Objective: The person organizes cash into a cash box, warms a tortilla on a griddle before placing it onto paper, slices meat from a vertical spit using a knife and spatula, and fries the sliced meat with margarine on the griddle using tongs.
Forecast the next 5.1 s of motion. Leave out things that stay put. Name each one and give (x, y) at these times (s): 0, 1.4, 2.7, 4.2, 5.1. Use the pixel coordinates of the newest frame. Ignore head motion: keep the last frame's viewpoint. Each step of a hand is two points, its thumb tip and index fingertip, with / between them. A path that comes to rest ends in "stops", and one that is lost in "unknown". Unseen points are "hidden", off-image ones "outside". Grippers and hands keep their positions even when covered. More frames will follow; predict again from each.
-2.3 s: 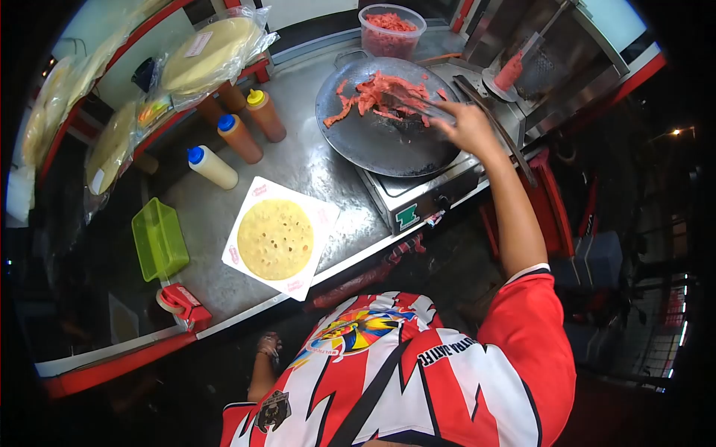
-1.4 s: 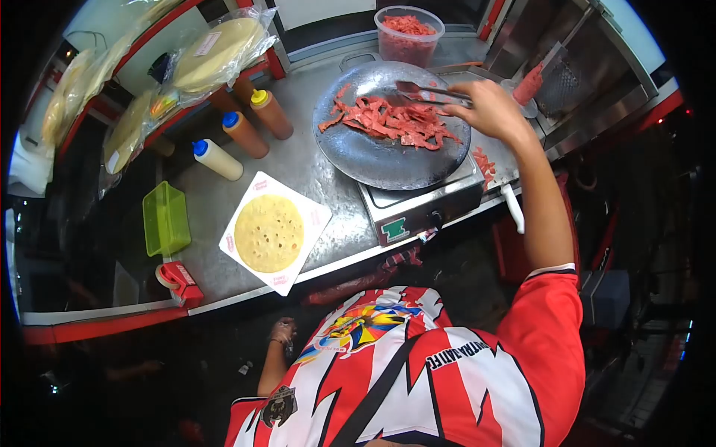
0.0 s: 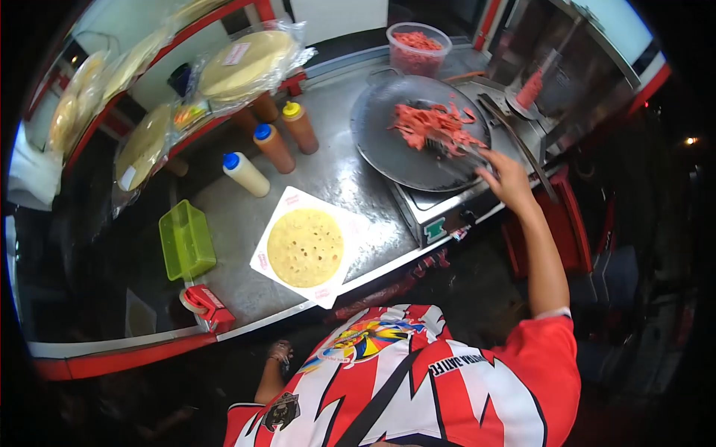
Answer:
metal tongs: (461, 150) (449, 136) (480, 123) (471, 114) (455, 120)
left hand: (290, 344)/(290, 340) (313, 338)/(311, 335) (338, 338)/(335, 337) (330, 343)/(327, 340) (325, 349)/(325, 346)
right hand: (479, 172)/(482, 154) (462, 160)/(464, 138) (490, 134)/(488, 119) (488, 128)/(488, 112) (472, 133)/(470, 117)

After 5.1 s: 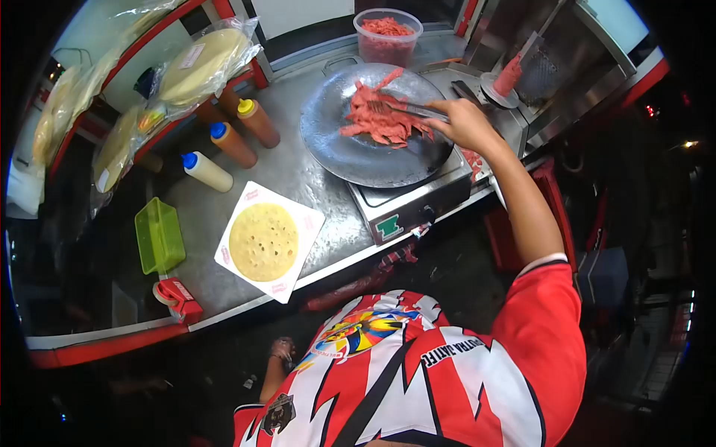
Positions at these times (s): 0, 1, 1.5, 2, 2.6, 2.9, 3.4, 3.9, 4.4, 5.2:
metal tongs: (409, 110) (433, 91) (410, 95) (372, 119) (462, 160) (429, 104) (421, 111) (424, 102) (390, 117) (426, 107)
pile of red meat slices: (383, 115) (389, 115) (382, 118) (369, 122) (389, 113) (385, 106) (383, 107) (378, 114) (375, 118) (370, 115)
left hand: (295, 340)/(295, 338) (311, 338)/(308, 333) (300, 334)/(300, 332) (276, 333)/(275, 330) (268, 328)/(268, 325) (277, 329)/(277, 326) (304, 343)/(302, 340) (291, 326)/(290, 326) (276, 331)/(275, 327) (290, 324)/(288, 322)
right hand: (428, 123)/(427, 105) (450, 107)/(448, 92) (428, 107)/(431, 93) (388, 137)/(394, 120) (476, 177)/(483, 162) (446, 122)/(450, 102) (441, 117)/(441, 101) (437, 117)/(438, 102) (405, 132)/(410, 116) (442, 124)/(445, 106)

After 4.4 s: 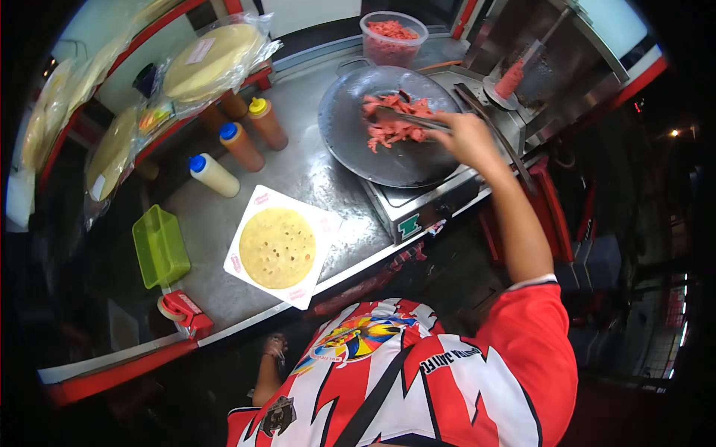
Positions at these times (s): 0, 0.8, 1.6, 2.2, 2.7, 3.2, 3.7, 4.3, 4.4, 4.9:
metal tongs: (414, 120) (448, 111) (450, 114) (445, 124) (441, 107) (445, 107) (448, 123) (441, 108) (444, 128) (453, 139)
pile of red meat slices: (399, 120) (395, 117) (396, 121) (416, 123) (412, 112) (406, 121) (403, 117) (403, 123) (408, 120) (408, 112)
left hand: (285, 339)/(284, 335) (301, 330)/(298, 328) (293, 337)/(294, 335) (286, 334)/(284, 332) (306, 337)/(305, 335) (308, 343)/(306, 341) (293, 341)/(292, 339) (301, 337)/(300, 336) (308, 339)/(306, 338) (312, 338)/(312, 336)
right hand: (429, 134)/(432, 118) (464, 127)/(464, 110) (464, 129)/(463, 112) (457, 139)/(459, 121) (457, 117)/(457, 103) (459, 121)/(459, 108) (464, 137)/(467, 121) (460, 123)/(459, 104) (466, 145)/(460, 122) (472, 153)/(469, 135)

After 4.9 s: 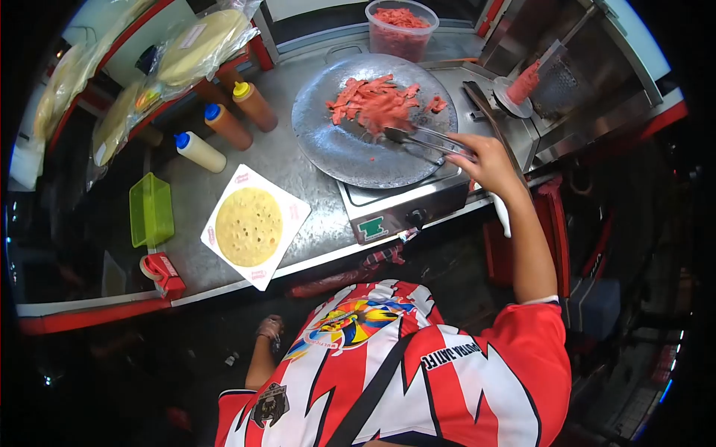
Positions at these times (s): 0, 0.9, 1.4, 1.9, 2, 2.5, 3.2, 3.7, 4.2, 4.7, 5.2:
metal tongs: (431, 140) (411, 95) (351, 111) (433, 114) (435, 103) (463, 110) (405, 147) (433, 102) (431, 148) (403, 117) (366, 114)
pile of red meat slices: (380, 105) (377, 119) (369, 118) (387, 115) (386, 114) (386, 114) (378, 109) (376, 117) (375, 115) (373, 115) (379, 112)
left hand: (281, 319)/(282, 317) (262, 319)/(262, 316) (267, 314)/(267, 312) (282, 316)/(282, 315) (286, 315)/(285, 314) (278, 311)/(278, 309) (266, 312)/(266, 308) (271, 317)/(270, 313) (277, 317)/(277, 315) (266, 306)/(267, 305) (260, 315)/(260, 312)
right hand: (450, 159)/(452, 137) (426, 111)/(434, 89) (370, 131)/(380, 111) (451, 134)/(453, 114) (456, 122)/(457, 104) (471, 130)/(478, 114) (418, 171)/(428, 148) (447, 117)/(453, 102) (450, 161)/(451, 137) (424, 132)/(431, 115) (378, 131)/(388, 115)

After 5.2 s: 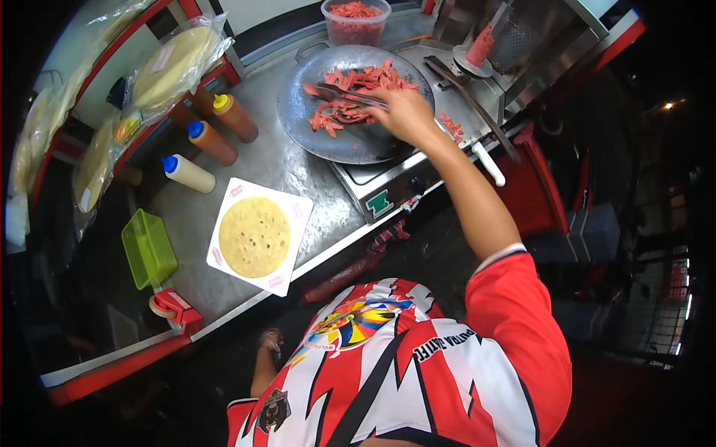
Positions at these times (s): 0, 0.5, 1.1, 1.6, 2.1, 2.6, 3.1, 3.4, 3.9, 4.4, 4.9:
metal tongs: (352, 97) (406, 76) (447, 107) (485, 126) (469, 84) (381, 94) (369, 122) (427, 129) (409, 91) (398, 83) (394, 86)
left hand: (281, 328)/(280, 326) (293, 322)/(293, 319) (311, 327)/(309, 326) (327, 300)/(324, 297) (320, 313)/(319, 311) (299, 327)/(297, 325) (278, 331)/(278, 328) (274, 321)/(274, 319) (283, 322)/(284, 320) (299, 323)/(299, 322) (287, 322)/(286, 320)
right hand: (367, 109)/(372, 94) (422, 93)/(425, 76) (466, 116)/(461, 97) (499, 129)/(495, 127) (490, 99)/(488, 86) (407, 107)/(404, 88) (391, 138)/(394, 116) (442, 147)/(449, 129) (425, 100)/(426, 87) (420, 92)/(420, 78) (411, 98)/(414, 80)

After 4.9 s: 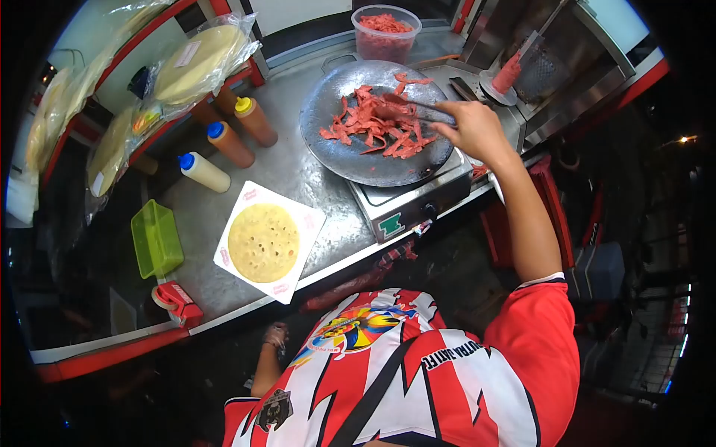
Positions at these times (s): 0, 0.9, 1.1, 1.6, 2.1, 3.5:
metal tongs: (418, 111) (441, 103) (438, 109) (434, 98) (442, 147) (422, 153)
pile of red meat slices: (378, 121) (392, 109) (387, 113) (390, 110) (388, 112) (392, 108)
left hand: (286, 326)/(285, 324) (287, 332)/(286, 331) (293, 328)/(293, 326) (302, 331)/(300, 328) (287, 328)/(286, 327) (295, 333)/(293, 331)
right hand: (435, 125)/(439, 106) (455, 122)/(458, 106) (456, 120)/(457, 105) (446, 112)/(450, 98) (458, 165)/(460, 144) (451, 165)/(446, 144)

